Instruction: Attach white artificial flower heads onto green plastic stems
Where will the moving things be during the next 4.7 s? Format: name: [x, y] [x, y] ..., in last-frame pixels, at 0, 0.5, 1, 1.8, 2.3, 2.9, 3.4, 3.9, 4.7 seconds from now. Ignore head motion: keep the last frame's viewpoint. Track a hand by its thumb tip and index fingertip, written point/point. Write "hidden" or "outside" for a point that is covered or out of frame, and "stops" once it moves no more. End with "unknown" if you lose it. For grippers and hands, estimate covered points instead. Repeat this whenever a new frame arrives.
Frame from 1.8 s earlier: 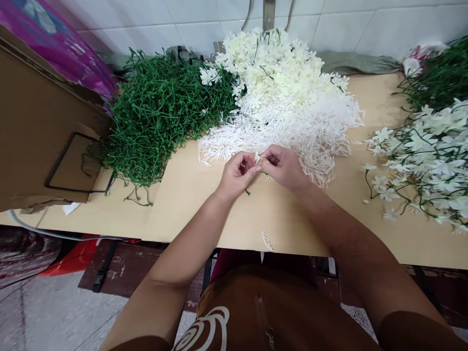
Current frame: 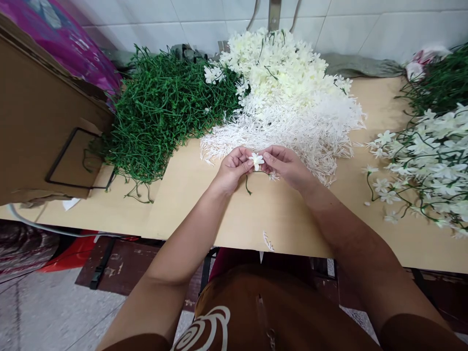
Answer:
green forked stem with a white blossom: [250, 174] [248, 176] [248, 178] [248, 178] [247, 178] [243, 182] stops
white artificial flower head: [257, 160] [255, 165] [256, 169] [272, 155] [266, 158] [260, 160] [259, 164] [259, 163] [257, 168]
left hand: [258, 161]/[251, 157] [258, 168]/[254, 158] [257, 172]/[252, 167] [254, 165]/[247, 164] [263, 161]/[255, 166] [262, 163]/[255, 168] [263, 161]/[253, 167] [259, 161]/[252, 169] [256, 162]/[250, 169]
right hand: [262, 156]/[260, 160] [252, 170]/[255, 163] [255, 171]/[261, 167] [269, 160]/[273, 152] [267, 158]/[270, 155] [261, 163]/[268, 160] [257, 169]/[265, 164] [256, 168]/[263, 165] [251, 174]/[261, 169]

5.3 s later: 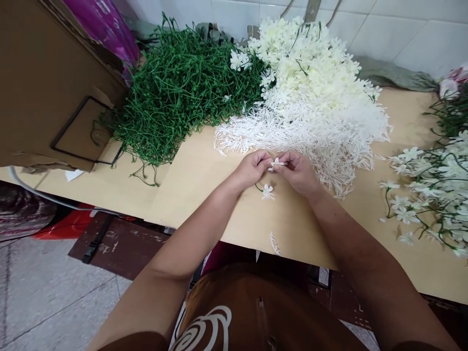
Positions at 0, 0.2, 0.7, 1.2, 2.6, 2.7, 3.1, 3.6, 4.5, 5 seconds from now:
right hand: [270, 168]/[280, 165] [274, 166]/[280, 163] [279, 160]/[284, 160] [277, 167]/[285, 164] [277, 168]/[278, 166] [277, 166]/[279, 166] [273, 166]/[280, 166] [269, 165]/[280, 166] stops

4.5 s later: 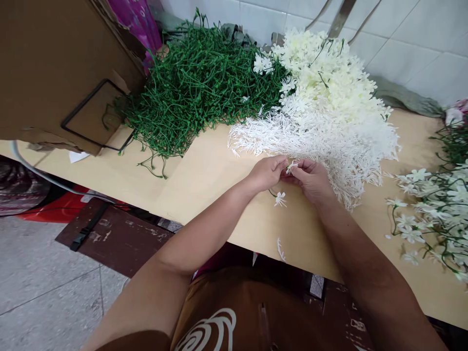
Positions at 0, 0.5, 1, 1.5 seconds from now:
green forked stem with a white blossom: [270, 187] [270, 187] [285, 175] hidden
white artificial flower head: [292, 168] [290, 168] [312, 171] hidden
right hand: [285, 167]/[293, 169] [287, 168]/[293, 170] [315, 169]/[323, 173] unknown

